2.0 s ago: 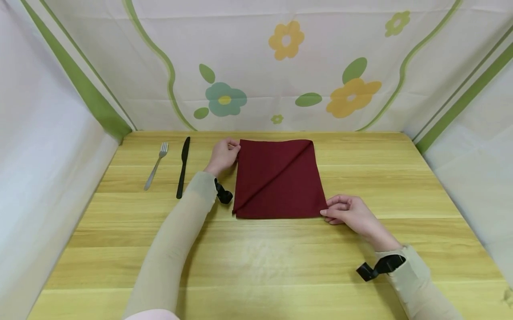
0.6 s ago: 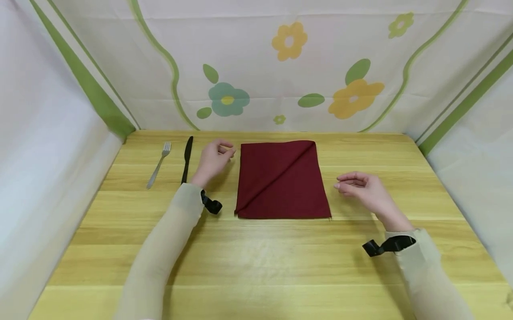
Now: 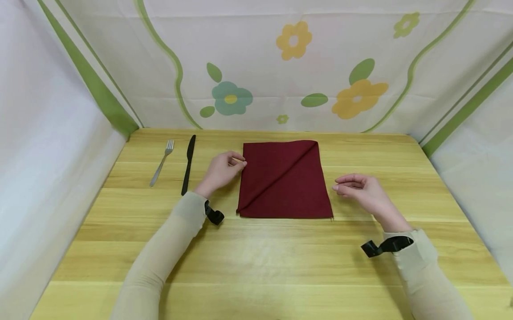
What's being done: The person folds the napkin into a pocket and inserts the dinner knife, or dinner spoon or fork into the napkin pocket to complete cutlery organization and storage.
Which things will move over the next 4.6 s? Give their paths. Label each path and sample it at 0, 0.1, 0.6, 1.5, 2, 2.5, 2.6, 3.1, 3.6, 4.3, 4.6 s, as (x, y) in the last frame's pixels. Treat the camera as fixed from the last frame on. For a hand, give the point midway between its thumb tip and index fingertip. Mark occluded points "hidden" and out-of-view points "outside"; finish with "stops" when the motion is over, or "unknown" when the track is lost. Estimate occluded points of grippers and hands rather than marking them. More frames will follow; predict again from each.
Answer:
left hand: (245, 161) (246, 163) (247, 166) (289, 197) (274, 215) (248, 209) (249, 205) (249, 189) (249, 187) (246, 198) (244, 192)
right hand: (338, 185) (337, 185) (337, 187) (336, 187) (328, 195) (321, 211) (320, 209) (315, 206) (322, 198) (330, 187) (330, 185)

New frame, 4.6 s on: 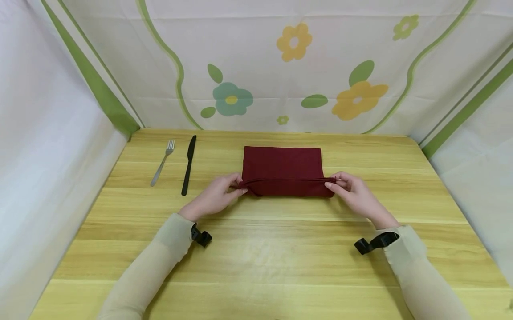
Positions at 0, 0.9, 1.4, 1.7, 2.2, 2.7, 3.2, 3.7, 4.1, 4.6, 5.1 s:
left hand: (244, 192) (246, 178) (247, 176) (248, 176) (244, 174) (244, 173) (244, 168) (247, 167) (254, 192) (257, 195) (257, 202)
right hand: (329, 185) (324, 180) (321, 180) (321, 180) (321, 177) (321, 174) (321, 169) (321, 168) (314, 178) (314, 182) (315, 187)

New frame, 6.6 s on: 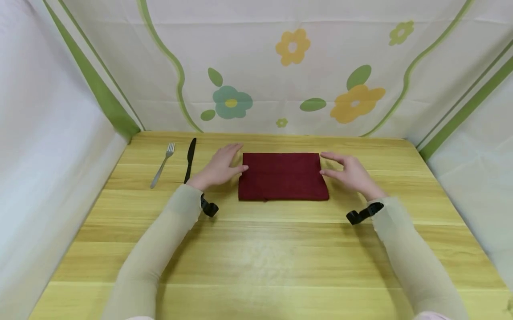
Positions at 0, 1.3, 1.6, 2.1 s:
right hand: (322, 163) (307, 158) (307, 158) unknown

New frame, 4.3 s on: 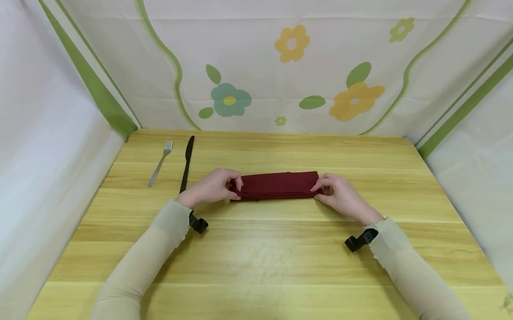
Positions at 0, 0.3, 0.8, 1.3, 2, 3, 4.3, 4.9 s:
right hand: (315, 195) (315, 195) (314, 196) (263, 190) (249, 185) (255, 176) (246, 187) (247, 188)

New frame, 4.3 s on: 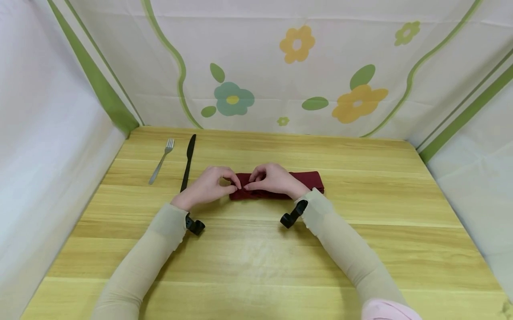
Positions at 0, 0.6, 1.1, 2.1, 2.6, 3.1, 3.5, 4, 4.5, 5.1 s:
dark red cloth napkin: (276, 189) (276, 190) (279, 187) (277, 186) (280, 186) (280, 186) (280, 188) (279, 188) (279, 188) (283, 182)
left hand: (237, 189) (238, 190) (240, 191) (243, 186) (250, 198) (246, 195) (241, 197) (239, 198) (240, 197) (242, 177)
right hand: (247, 187) (249, 188) (248, 187) (272, 194) (312, 197) (319, 198) (317, 206) (315, 201) (317, 201) (327, 182)

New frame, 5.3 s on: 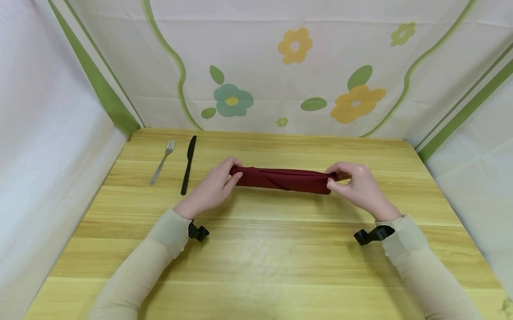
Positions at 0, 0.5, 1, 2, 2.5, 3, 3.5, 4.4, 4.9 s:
dark red cloth napkin: (283, 180) (280, 190) (278, 197) (278, 194) (276, 190) (277, 190) (283, 193) stops
left hand: (242, 172) (239, 176) (241, 183) (254, 206) (256, 206) (262, 224) (284, 249) (278, 233) unknown
right hand: (329, 179) (322, 180) (315, 185) (306, 194) (305, 184) (304, 174) (300, 167) (299, 184) (294, 182)

